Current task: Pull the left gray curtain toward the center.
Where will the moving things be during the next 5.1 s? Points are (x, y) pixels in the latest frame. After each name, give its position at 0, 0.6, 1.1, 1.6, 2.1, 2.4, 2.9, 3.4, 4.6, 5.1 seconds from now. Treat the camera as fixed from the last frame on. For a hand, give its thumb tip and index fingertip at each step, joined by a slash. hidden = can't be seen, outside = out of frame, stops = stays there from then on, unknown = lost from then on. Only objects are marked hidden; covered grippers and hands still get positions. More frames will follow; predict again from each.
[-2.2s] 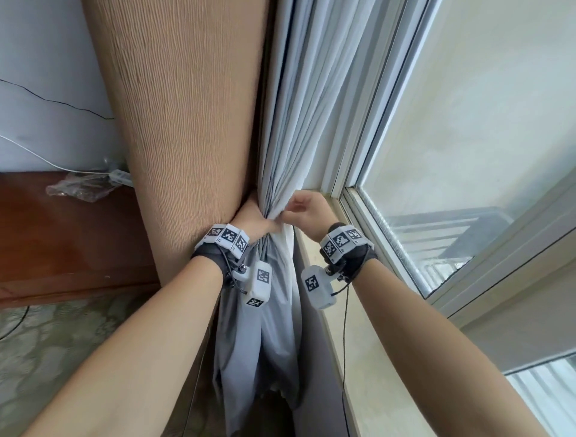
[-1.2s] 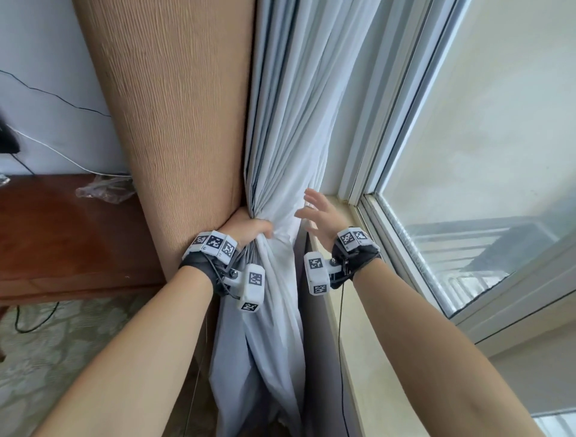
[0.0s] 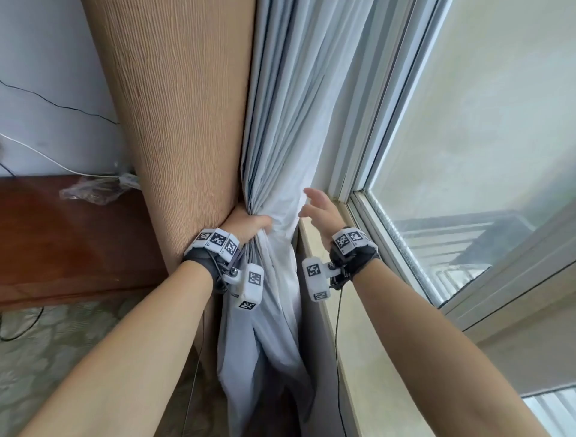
left hand: (271, 226)/(273, 211) (272, 217)/(265, 204) (286, 229)/(280, 212) (265, 234)/(267, 218) (292, 228)/(277, 202) (282, 229)/(278, 207) (266, 232)/(263, 222) (285, 225)/(274, 201) (285, 226)/(272, 203) (272, 236)/(275, 221)
right hand: (301, 214)/(300, 194) (295, 214)/(295, 208) (296, 220)/(286, 217) (277, 210)/(276, 211) (284, 220)/(282, 217) (293, 218)/(281, 219) (282, 222)/(282, 215) (285, 229)/(288, 225) (283, 222)/(282, 208) (304, 218)/(305, 198)

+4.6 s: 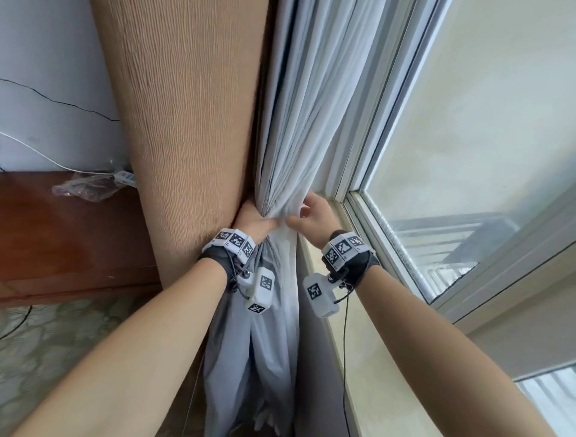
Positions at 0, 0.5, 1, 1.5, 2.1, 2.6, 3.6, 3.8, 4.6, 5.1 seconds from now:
gray curtain: (280, 187) (279, 188) (274, 186) (285, 187) (274, 188) (287, 186) (277, 188) (283, 188) (276, 188) (302, 191)
left hand: (287, 222)/(273, 201) (275, 232)/(277, 218) (268, 225)/(269, 214) (295, 234)/(295, 209) (273, 233)/(274, 217) (303, 237)/(275, 200) (269, 219)/(261, 205) (294, 228)/(271, 197) (274, 229)/(270, 210) (299, 240)/(292, 215)
right hand: (285, 219)/(284, 205) (304, 216)/(306, 196) (301, 212)/(303, 209) (282, 218)/(282, 220) (290, 216)/(288, 210) (289, 217)/(290, 218) (302, 216)/(304, 215) (287, 219)/(294, 217) (287, 214)/(288, 213) (270, 216)/(277, 202)

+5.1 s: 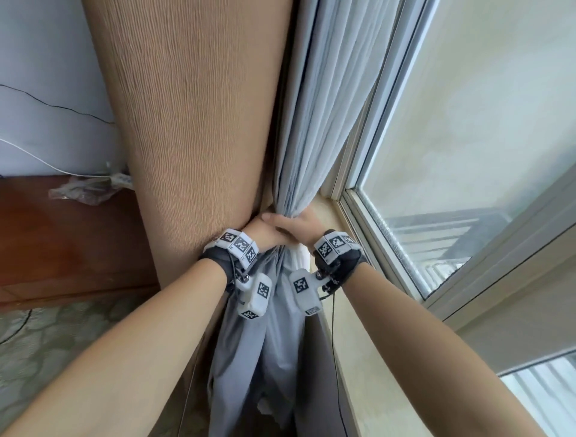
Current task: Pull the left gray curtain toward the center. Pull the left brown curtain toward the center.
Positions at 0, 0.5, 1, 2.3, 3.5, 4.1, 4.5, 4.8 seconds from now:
gray curtain: (295, 189) (306, 206) (282, 230) (288, 242) (256, 399) (248, 393) (200, 396) (191, 386)
brown curtain: (196, 153) (164, 194) (125, 222) (163, 298) (179, 323) (149, 254) (74, 242) (113, 221)
left hand: (294, 238)/(286, 214) (231, 215)/(233, 212) (204, 219)/(146, 172) (218, 254)/(213, 260) (224, 270)/(239, 272) (204, 235)/(186, 250) (220, 247)/(208, 262) (198, 231)/(208, 242)
right hand: (264, 215)/(271, 201) (285, 237)/(287, 229) (250, 269)/(258, 257) (266, 281)/(277, 256) (256, 280)/(275, 258) (262, 267)/(280, 254) (213, 281)/(230, 251) (222, 262)/(243, 253)

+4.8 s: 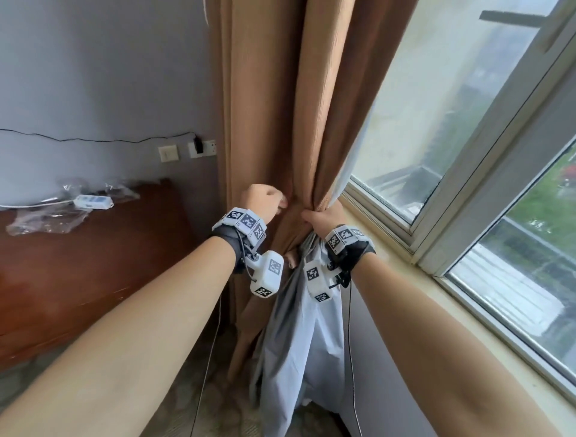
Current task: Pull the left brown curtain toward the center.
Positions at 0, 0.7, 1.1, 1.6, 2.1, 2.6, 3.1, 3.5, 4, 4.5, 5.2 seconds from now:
gray curtain: (301, 311) (305, 309) (306, 302) (302, 299) (289, 299) (261, 295) (252, 286) (258, 281) (251, 272) (225, 264) (219, 258)
brown curtain: (288, 171) (284, 172) (283, 168) (287, 162) (291, 163) (272, 161) (263, 156) (262, 152) (264, 147) (251, 140) (252, 138)
left hand: (280, 194)/(288, 202) (258, 177)/(232, 166) (285, 200)/(271, 205) (282, 195)/(290, 198) (275, 174)/(266, 168) (265, 178)/(261, 190) (271, 189)/(276, 195) (234, 170)/(206, 161) (251, 167)/(250, 169) (252, 177)/(244, 177) (242, 157)/(237, 165)
right hand: (300, 215)/(306, 208) (306, 214)/(310, 205) (303, 208)/(312, 191) (299, 206)/(309, 193) (306, 213)/(313, 204) (292, 201)/(316, 188) (271, 194)/(298, 181) (281, 193)/(290, 187) (278, 186)/(292, 182) (247, 185)/(274, 178) (259, 180)/(281, 176)

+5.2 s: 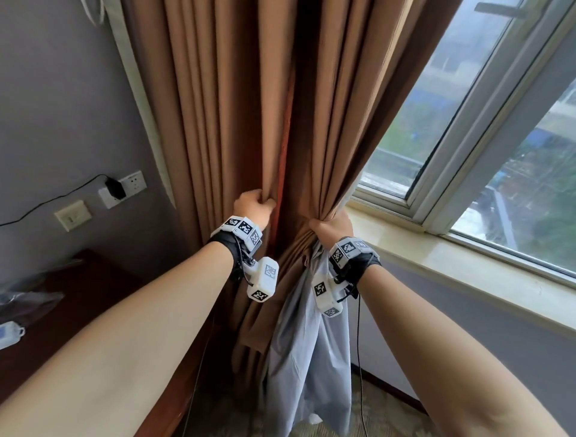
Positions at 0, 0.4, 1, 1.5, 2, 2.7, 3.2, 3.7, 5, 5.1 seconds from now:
gray curtain: (308, 326) (304, 322) (305, 316) (298, 309) (301, 297) (286, 285) (264, 286) (259, 296) (257, 300) (256, 299)
brown curtain: (275, 171) (269, 169) (271, 169) (268, 166) (267, 156) (259, 147) (249, 146) (248, 150) (243, 152) (241, 151)
left hand: (274, 199)/(267, 209) (297, 214)/(297, 221) (246, 179)/(240, 182) (278, 201)/(274, 200) (281, 198)/(293, 197) (256, 180)/(252, 185) (263, 194)/(262, 195) (215, 177)/(186, 173) (209, 183)/(196, 181) (202, 180)/(173, 173)
right hand: (310, 219)/(321, 203) (282, 225)/(305, 203) (305, 215)/(313, 209) (298, 211)/(313, 192) (297, 202)/(308, 191) (285, 196)/(292, 186) (259, 199)/(276, 187) (273, 197)/(289, 189) (269, 200)/(282, 194) (268, 200)/(281, 194)

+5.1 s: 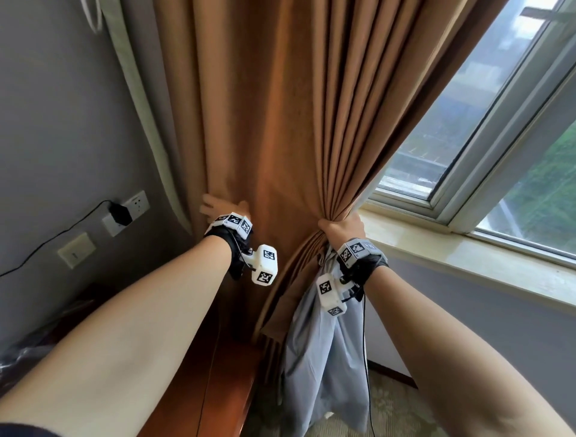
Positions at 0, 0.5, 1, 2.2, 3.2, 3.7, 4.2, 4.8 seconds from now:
gray curtain: (324, 332) (325, 334) (314, 335) (301, 313) (318, 320) (319, 318) (331, 313) (339, 323)
brown curtain: (286, 171) (290, 172) (286, 172) (286, 158) (316, 167) (306, 170) (301, 172) (307, 176)
left hand: (243, 206)/(208, 200) (259, 203)/(257, 208) (300, 225)/(304, 226) (252, 191)/(244, 201) (276, 168)/(288, 184) unknown
right hand: (322, 223)/(332, 214) (313, 229)/(318, 224) (301, 229)/(307, 219) (294, 212)/(301, 204) (301, 229)/(296, 217) (288, 222)/(302, 205) (294, 213)/(302, 199) (304, 210)/(310, 199)

